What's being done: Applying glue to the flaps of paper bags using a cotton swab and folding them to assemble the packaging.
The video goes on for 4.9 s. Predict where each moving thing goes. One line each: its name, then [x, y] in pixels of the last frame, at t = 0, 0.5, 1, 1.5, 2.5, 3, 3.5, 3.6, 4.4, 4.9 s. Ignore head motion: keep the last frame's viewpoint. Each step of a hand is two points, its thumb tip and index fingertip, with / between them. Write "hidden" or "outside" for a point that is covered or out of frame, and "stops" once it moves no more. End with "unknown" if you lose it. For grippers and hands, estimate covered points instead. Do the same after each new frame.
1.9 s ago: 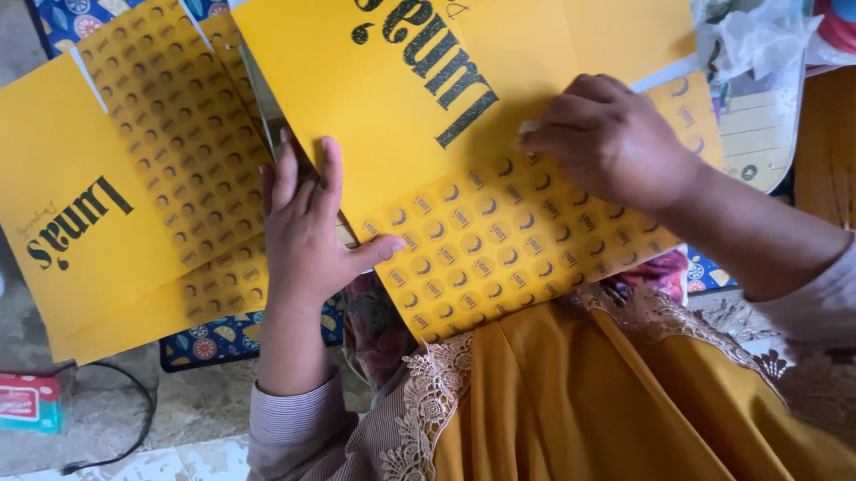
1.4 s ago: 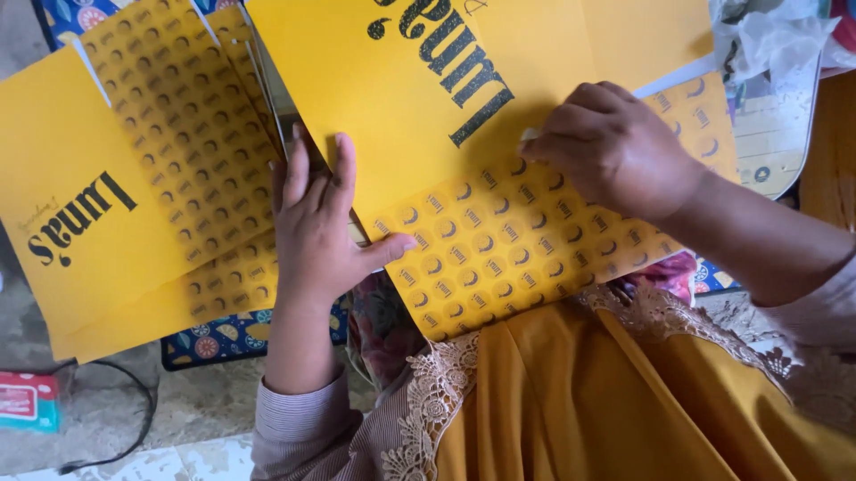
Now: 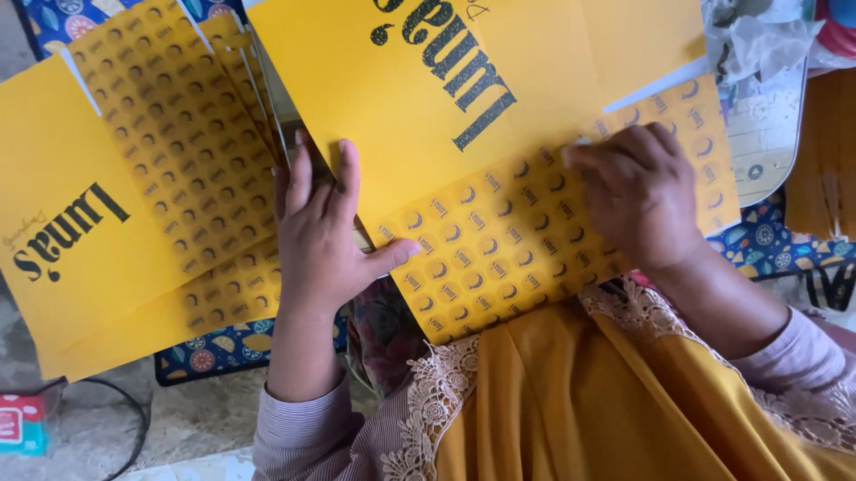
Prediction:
small white cotton wad: [578, 147] [601, 161] [598, 114] [544, 162] [599, 129] [552, 142] [481, 172] [462, 179] [453, 193] [446, 202]
right hand: [583, 159]/[572, 151] [610, 164]/[601, 164] [623, 122]/[606, 112] [547, 175]/[536, 166] [625, 135]/[604, 128] [566, 146]/[551, 145] [497, 183]/[473, 174] [470, 192]/[455, 185] [394, 245]/[380, 234] [470, 223]/[444, 210]

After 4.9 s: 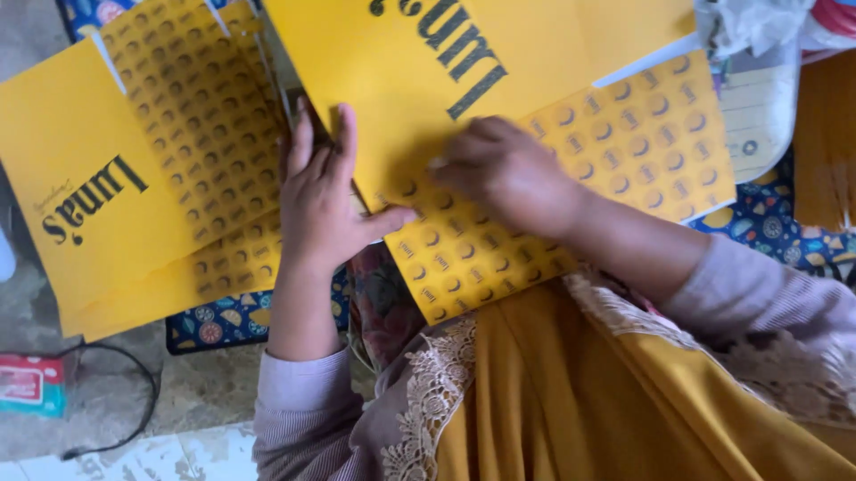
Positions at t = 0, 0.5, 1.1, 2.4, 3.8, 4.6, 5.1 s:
yellow Luna's paper bag: [483, 94] [491, 92] [490, 88] [477, 90] [482, 157] [452, 161] [469, 154]
small white cotton wad: [436, 166] hidden hidden [599, 177] [565, 216] [568, 233] [597, 216]
left hand: [419, 211]/[345, 113] [399, 213]/[353, 107] [414, 217]/[351, 106] [371, 218]/[292, 185] [380, 343]/[364, 296] [360, 334]/[339, 294] [369, 363]/[355, 325]
right hand: [459, 186]/[434, 173] [383, 204]/[389, 201] [404, 222]/[424, 187] [601, 173]/[602, 172] [580, 222]/[571, 210] [579, 240]/[573, 232] [603, 215]/[603, 213]

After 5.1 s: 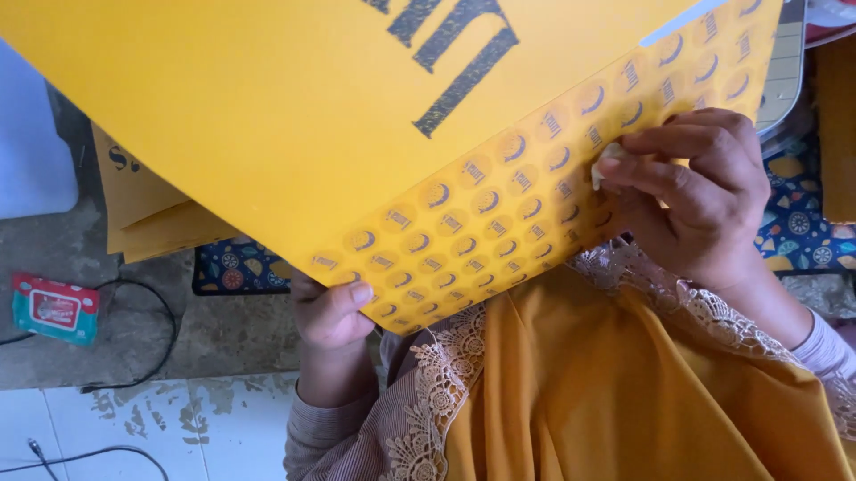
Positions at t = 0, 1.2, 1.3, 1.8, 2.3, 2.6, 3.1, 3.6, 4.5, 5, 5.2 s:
yellow Luna's paper bag: [475, 87] [515, 89] [515, 91] [507, 85] [479, 75] [474, 79] [469, 85] [502, 72] [549, 68] [545, 83] [552, 82]
small white cotton wad: [605, 164] [606, 133] [603, 134] [581, 138] [556, 155] [550, 159] [545, 175] [544, 182] [576, 168] [572, 167] [580, 171]
left hand: [361, 296]/[350, 252] [402, 313]/[387, 239] [403, 316]/[387, 236] [408, 303]/[402, 231] [382, 270]/[357, 216] [376, 262]/[346, 219] [363, 264]/[342, 232] [397, 220]/[355, 146] [417, 205]/[360, 125] [414, 187]/[383, 136] [422, 185]/[394, 127]
right hand: [611, 166]/[610, 159] [612, 140]/[609, 140] [610, 137]/[608, 140] [592, 145]/[586, 142] [571, 161]/[558, 152] [563, 168]/[554, 157] [552, 177]/[549, 175] [551, 194]/[547, 178] [574, 185]/[571, 168] [572, 170]/[573, 167] [584, 172]/[583, 170]

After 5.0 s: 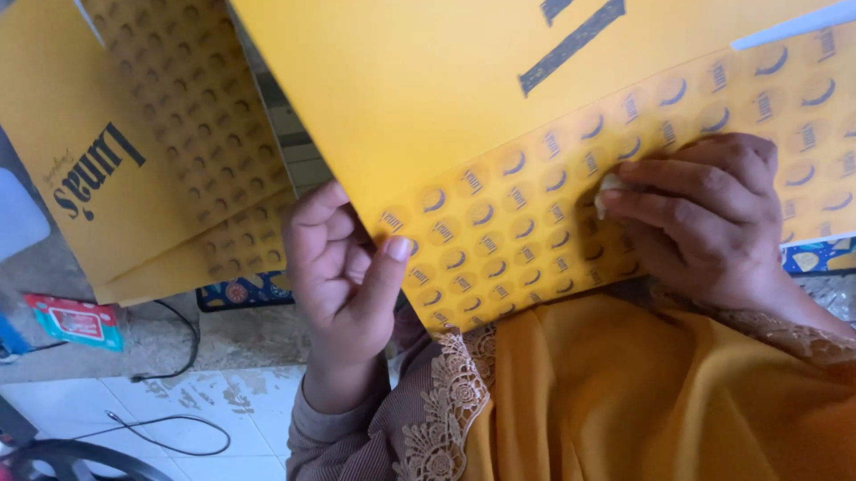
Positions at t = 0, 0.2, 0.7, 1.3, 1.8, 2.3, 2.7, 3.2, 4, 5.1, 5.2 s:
yellow Luna's paper bag: [575, 87] [586, 91] [623, 105] [592, 99] [593, 90] [551, 53] [532, 49] [532, 55] [560, 55] [581, 75] [581, 73]
small white cotton wad: [607, 192] [617, 192] [638, 184] [636, 189] [636, 191] [611, 194] [599, 193] [598, 194] [614, 196] [497, 246] [497, 246]
left hand: [399, 245]/[350, 187] [408, 254]/[361, 189] [447, 281]/[414, 204] [395, 202]/[365, 194] [396, 201]/[350, 165] [416, 173]/[361, 126] [554, 186]/[531, 93] [547, 190]/[529, 106] [432, 204]/[411, 131] [471, 218]/[407, 111] [474, 219]/[410, 112]
right hand: [607, 193]/[609, 195] [621, 191]/[622, 196] [642, 185]/[643, 186] [640, 182]/[641, 191] [636, 181]/[646, 198] [618, 201]/[615, 191] [612, 202]/[602, 187] [608, 203]/[599, 188] [621, 194]/[619, 192] [504, 271]/[482, 258] [502, 271]/[480, 258]

